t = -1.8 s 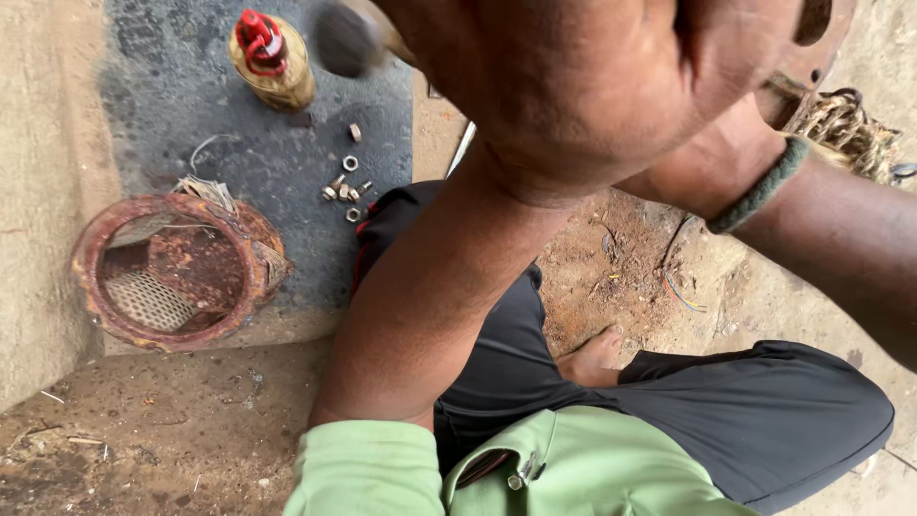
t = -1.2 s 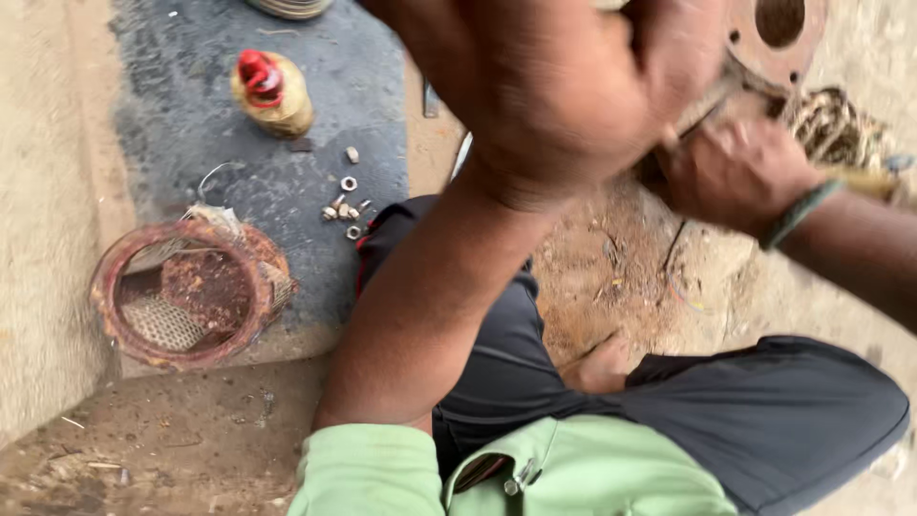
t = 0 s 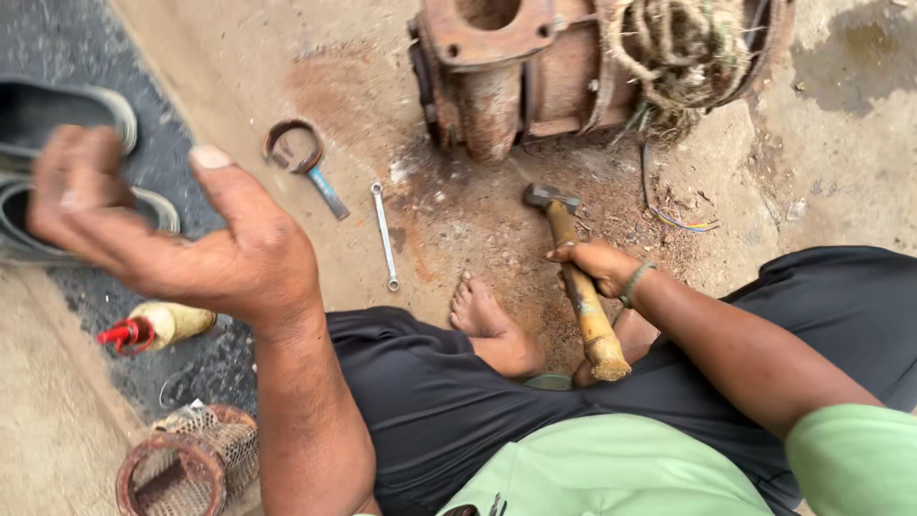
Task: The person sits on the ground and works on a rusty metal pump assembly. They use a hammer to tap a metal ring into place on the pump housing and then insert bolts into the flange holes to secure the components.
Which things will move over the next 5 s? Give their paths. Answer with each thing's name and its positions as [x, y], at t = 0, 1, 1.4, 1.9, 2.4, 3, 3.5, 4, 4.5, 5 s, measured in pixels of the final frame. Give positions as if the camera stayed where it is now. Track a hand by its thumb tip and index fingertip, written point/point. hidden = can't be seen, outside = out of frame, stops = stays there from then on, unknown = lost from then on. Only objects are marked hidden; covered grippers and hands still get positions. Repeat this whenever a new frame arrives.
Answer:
hammer with bamboo handle: [576, 275] [738, 261] [599, 228] [553, 221] [585, 269] stops
small steel hex nut: [268, 324] [268, 324] [268, 324] [268, 324] [268, 324] [237, 318] [192, 311] [524, 245] hidden hidden
left hand: [197, 159]/[118, 134] [514, 76]/[532, 22] [500, 84]/[523, 29] [315, 181]/[238, 124] [252, 413]/[201, 408] [243, 378]/[234, 354] [212, 350]/[182, 332] [569, 189]/[570, 169] [496, 111]/[483, 101] outside/[532, 14]
right hand: [552, 252]/[558, 258] [689, 196]/[716, 185] [572, 223]/[585, 206] [554, 245]/[558, 210] [554, 242]/[558, 226] [574, 254]/[570, 240] [567, 253]/[560, 241] [540, 228]/[533, 216] [536, 186]/[527, 190] [524, 169]/[525, 163]

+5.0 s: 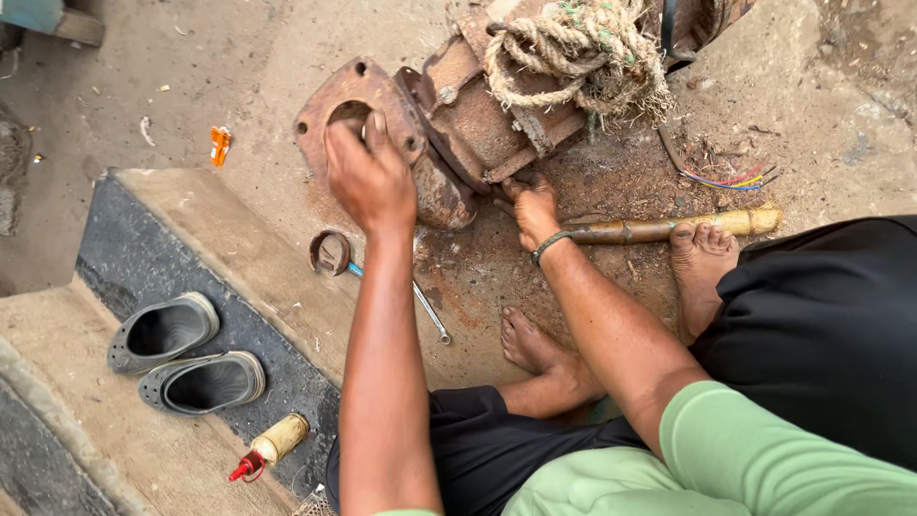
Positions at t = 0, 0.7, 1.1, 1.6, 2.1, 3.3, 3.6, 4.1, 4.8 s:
left hand: [374, 118]/[365, 140] [399, 96]/[390, 122] [393, 89]/[381, 116] [390, 85]/[382, 113] [393, 77]/[378, 103] [386, 84]/[378, 112] [387, 81]/[377, 110] [388, 82]/[374, 108] [386, 81]/[373, 98]
right hand: [509, 186]/[513, 171] [506, 179]/[509, 174] [501, 181]/[499, 174] [503, 182]/[511, 186] [499, 181]/[506, 185] [504, 193]/[512, 192] [501, 188]/[502, 184] stops

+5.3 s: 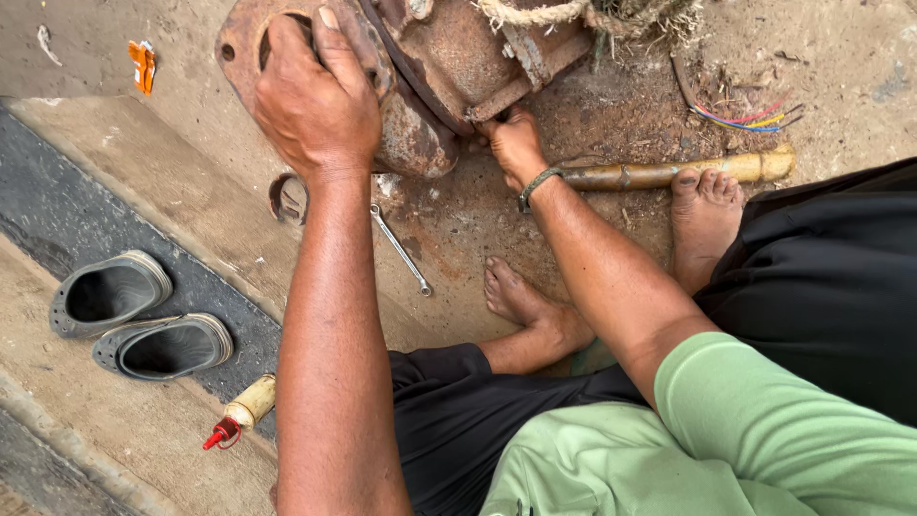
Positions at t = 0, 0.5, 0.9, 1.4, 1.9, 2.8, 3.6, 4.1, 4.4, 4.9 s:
left hand: [323, 17]/[316, 54] [317, 15]/[316, 53] [320, 18]/[315, 52] [317, 12]/[313, 49] [320, 10]/[314, 46] [281, 36]/[312, 49] [281, 17]/[326, 47] [285, 2]/[327, 36] stops
right hand: [489, 129]/[505, 108] [487, 138]/[487, 116] [480, 134]/[480, 124] [493, 126]/[489, 121] [476, 130]/[479, 123] [345, 80]/[323, 24] outside outside outside outside

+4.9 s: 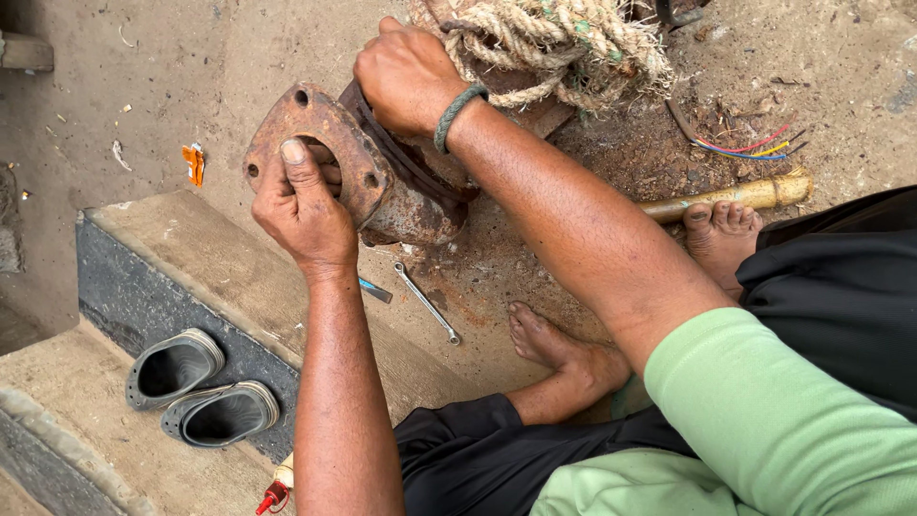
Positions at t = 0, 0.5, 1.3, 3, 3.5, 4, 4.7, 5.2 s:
left hand: [290, 142]/[326, 157] [294, 142]/[327, 159] [293, 146]/[327, 167] [298, 150]/[317, 182] [288, 151]/[317, 175] [283, 146]/[310, 184] stops
right hand: [399, 88]/[399, 90] [388, 94]/[391, 88] [394, 98]/[401, 97] [388, 103]/[371, 90] unknown

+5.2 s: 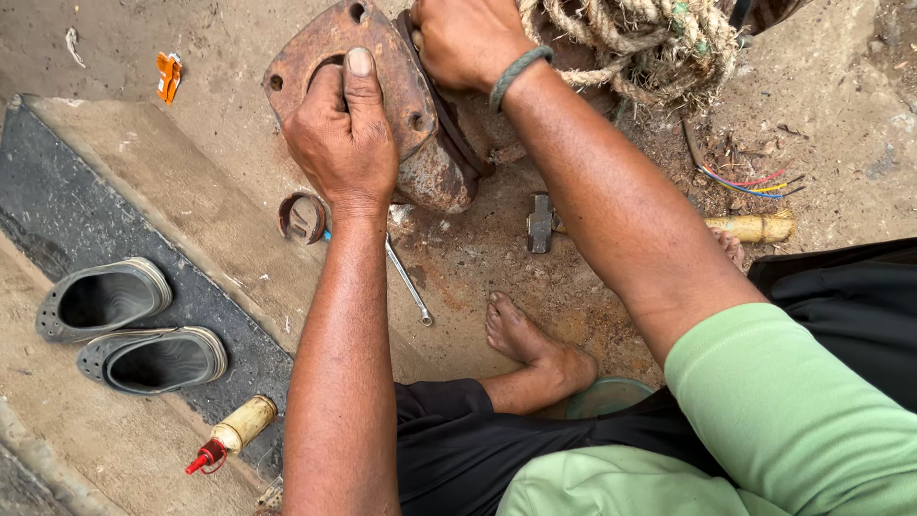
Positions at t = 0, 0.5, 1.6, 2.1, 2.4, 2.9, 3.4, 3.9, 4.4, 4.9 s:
small steel hex nut: hidden hidden hidden hidden [335, 488] [385, 425] [368, 456] [323, 505] [381, 317] hidden
left hand: [357, 51]/[363, 110] [357, 51]/[365, 111] [355, 43]/[369, 90] [255, 382]/[234, 369] [310, 492]/[302, 489] [387, 423]/[379, 429] [366, 457]/[359, 454] [321, 509]/[310, 502] [367, 310]/[329, 284] [335, 170]/[230, 144]
right hand: [425, 39]/[439, 42] [419, 36]/[431, 31] [434, 4]/[437, 6] [508, 33]/outside [361, 125]/[335, 57] [309, 209]/[283, 149] [342, 198]/[302, 148] [339, 232]/[311, 171] [384, 364]/[343, 324] [391, 36]/[389, 25]

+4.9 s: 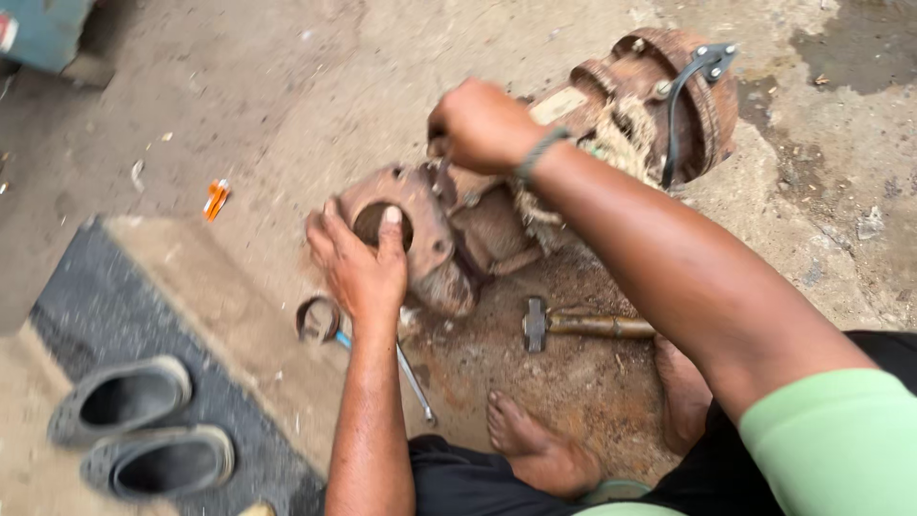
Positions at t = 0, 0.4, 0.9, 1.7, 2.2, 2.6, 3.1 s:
left hand: [392, 216]/[326, 195] [401, 199]/[337, 181] stops
right hand: [437, 142]/[436, 137] [440, 161]/[436, 150] [440, 165]/[434, 152] [441, 155]/[440, 150] stops

